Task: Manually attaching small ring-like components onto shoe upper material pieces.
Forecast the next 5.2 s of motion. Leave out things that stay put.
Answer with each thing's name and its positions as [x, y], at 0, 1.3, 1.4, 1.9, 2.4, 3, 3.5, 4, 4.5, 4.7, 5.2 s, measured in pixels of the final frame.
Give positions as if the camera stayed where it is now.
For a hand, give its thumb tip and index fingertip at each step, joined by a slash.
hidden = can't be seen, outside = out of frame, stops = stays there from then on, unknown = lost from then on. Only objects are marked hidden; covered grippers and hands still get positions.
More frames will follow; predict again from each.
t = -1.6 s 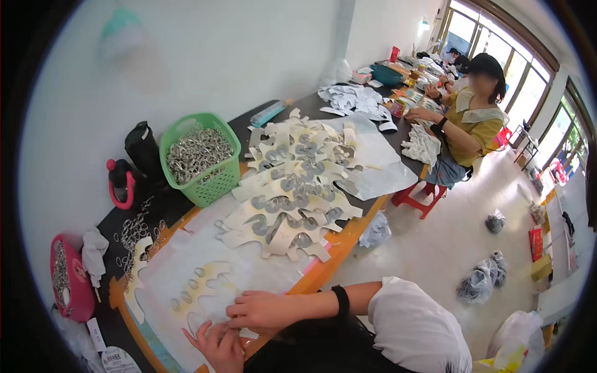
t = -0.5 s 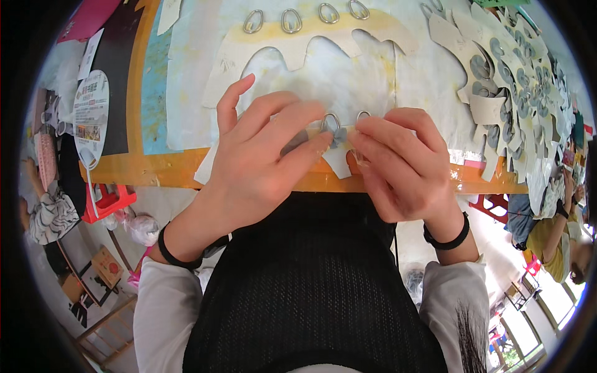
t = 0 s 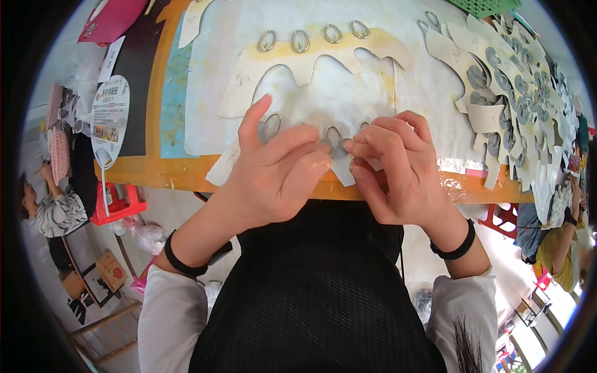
cream shoe upper piece with metal rings: [336, 155] [337, 148] [338, 149] [313, 127] [312, 127] [429, 39] [447, 49] stops
cream shoe upper piece with metal rings: [315, 48] [315, 48] [315, 48] [315, 48] [315, 48] [298, 60] [291, 89] [276, 136] [329, 165] [307, 162] [309, 163]
left hand: [313, 158]/[319, 157] [314, 169]/[330, 147] [313, 169]/[331, 147] [286, 182]/[278, 160] [323, 137]/[330, 118] [263, 80]/[251, 65] [250, 105]/[252, 88] [265, 153]/[243, 117] [332, 194]/[295, 138] [310, 181]/[287, 140] [305, 156]/[314, 136]
right hand: [367, 163]/[360, 138] [366, 138]/[367, 128] [364, 134]/[366, 123] [341, 127]/[340, 90] [337, 135]/[344, 75] [472, 66]/[458, 52] [386, 118]/[386, 94] [281, 135]/[277, 117] [367, 156]/[363, 157] [333, 151]/[330, 150] [327, 158]/[322, 158]

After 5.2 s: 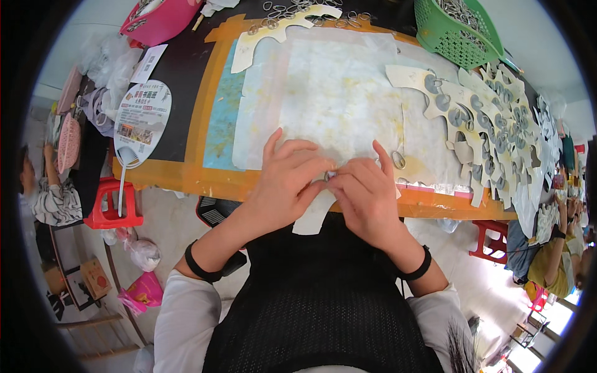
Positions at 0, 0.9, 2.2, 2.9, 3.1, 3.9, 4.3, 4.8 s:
cream shoe upper piece with metal rings: [328, 188] [340, 188] [353, 183] [343, 185] [343, 185] [342, 184] [347, 186] [332, 188]
left hand: [322, 184]/[332, 167] [321, 188]/[329, 186] [320, 195]/[321, 191] [328, 180]/[323, 174] [321, 184]/[319, 183] [308, 193]/[308, 196] [312, 191]/[313, 186] [312, 186]/[321, 177]
right hand: [342, 186]/[338, 185] [361, 195]/[350, 181] [350, 216]/[343, 186] [349, 211]/[340, 186] [348, 211]/[339, 184] [345, 212]/[335, 183] [374, 188]/[379, 152] [345, 198]/[341, 173]

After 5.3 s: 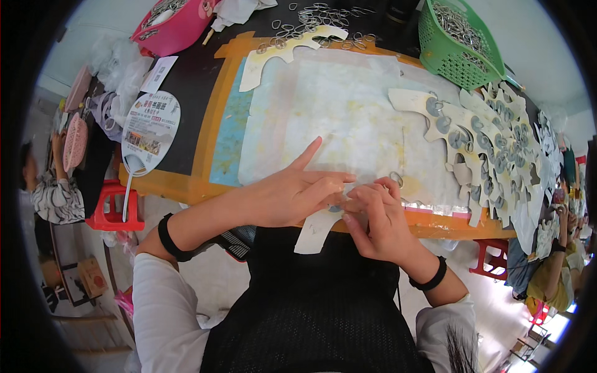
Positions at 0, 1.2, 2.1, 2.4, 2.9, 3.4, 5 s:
cream shoe upper piece with metal rings: [336, 210] [333, 215] [337, 206] [344, 180] [338, 182] [338, 180] [314, 171]
left hand: [328, 202]/[341, 190] [310, 215]/[310, 215] [290, 214]/[298, 187] [335, 181]/[333, 173] [317, 159]/[328, 158] [322, 166]/[329, 161] [303, 174]/[304, 183]
right hand: [352, 213]/[351, 193] [345, 224]/[340, 221] [331, 190]/[329, 167] [346, 163]/[350, 131] [341, 171]/[344, 175] [350, 165]/[345, 173] [332, 163]/[341, 155]

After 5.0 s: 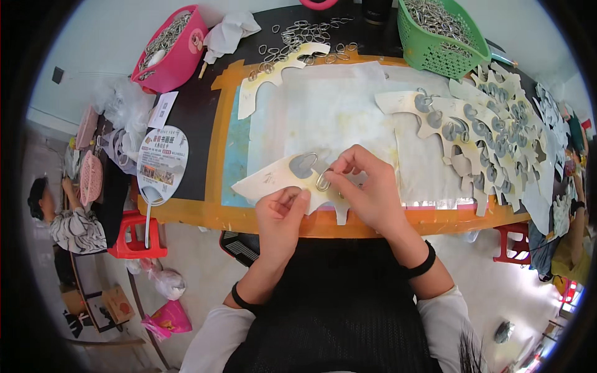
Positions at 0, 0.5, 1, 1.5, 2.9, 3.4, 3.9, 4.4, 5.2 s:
cream shoe upper piece with metal rings: [318, 185] [316, 190] [314, 205] [322, 209] stops
left hand: [308, 188]/[311, 197] [308, 193]/[300, 177] [304, 220]/[293, 184] [315, 208]/[321, 200] [310, 214]/[318, 205] [293, 199]/[298, 198] [313, 207]/[325, 196] [302, 204]/[308, 198] [299, 219]/[313, 209]
right hand: [334, 175]/[341, 166] [332, 183]/[333, 177] [334, 197]/[324, 188] [343, 212]/[335, 204] [341, 225]/[337, 211] [330, 229]/[334, 215] [335, 230]/[329, 210] [337, 230]/[332, 213] [333, 196]/[332, 178]

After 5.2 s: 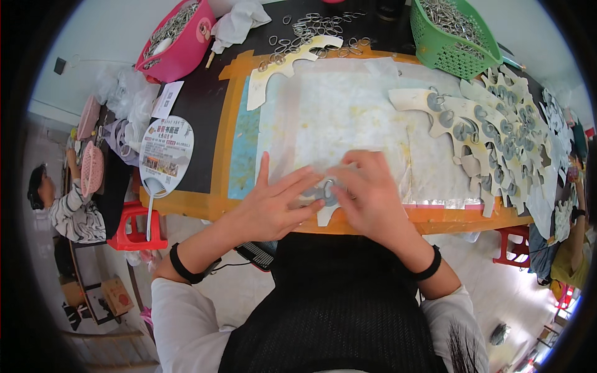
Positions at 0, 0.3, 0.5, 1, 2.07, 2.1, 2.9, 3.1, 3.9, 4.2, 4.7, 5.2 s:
cream shoe upper piece with metal rings: [327, 199] [324, 197] [336, 177] [330, 196] [348, 177] [344, 177] [336, 187] [338, 189] [340, 207] [363, 207] [367, 206] [368, 205]
left hand: [304, 212]/[319, 203] [307, 214]/[322, 203] [291, 225]/[271, 204] [319, 180]/[325, 198] [330, 201]/[334, 186] [333, 202]/[337, 188] [325, 191]/[323, 183] [329, 196]/[327, 188] [340, 250]/[343, 215] [364, 216]/[369, 191] [356, 207]/[363, 204] [357, 208]/[363, 206]
right hand: [341, 189]/[340, 171] [330, 195]/[334, 187] [342, 179]/[344, 160] [343, 183]/[350, 155] [361, 176]/[350, 175] [358, 175]/[347, 174] [350, 195]/[354, 186] [353, 198]/[356, 188] [367, 200]/[368, 196] [381, 197]/[377, 195] [391, 210]/[385, 201] [385, 217]/[385, 214]

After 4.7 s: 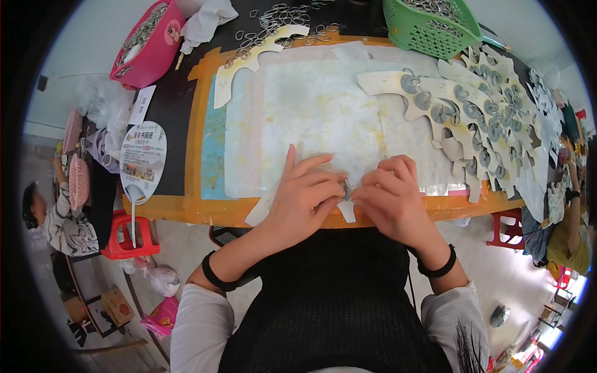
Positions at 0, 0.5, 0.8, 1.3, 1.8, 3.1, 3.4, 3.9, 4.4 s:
cream shoe upper piece with metal rings: [345, 198] [346, 196] [346, 194] [345, 196] [345, 199] [340, 193] [337, 189] [333, 176] [322, 190]
left hand: [334, 199]/[341, 196] [335, 199]/[341, 198] [334, 200]/[342, 196] [328, 202]/[339, 195] [334, 193]/[351, 182] [324, 216]/[329, 208] [318, 220]/[332, 203] [300, 232]/[283, 212] [325, 199]/[326, 212]
right hand: [370, 200]/[363, 191] [365, 208]/[364, 204] [367, 199]/[358, 186] [372, 207]/[366, 198] [359, 212]/[355, 188] [360, 208]/[360, 197] [355, 191]/[350, 173] [343, 185]/[343, 157] [338, 187]/[335, 150]

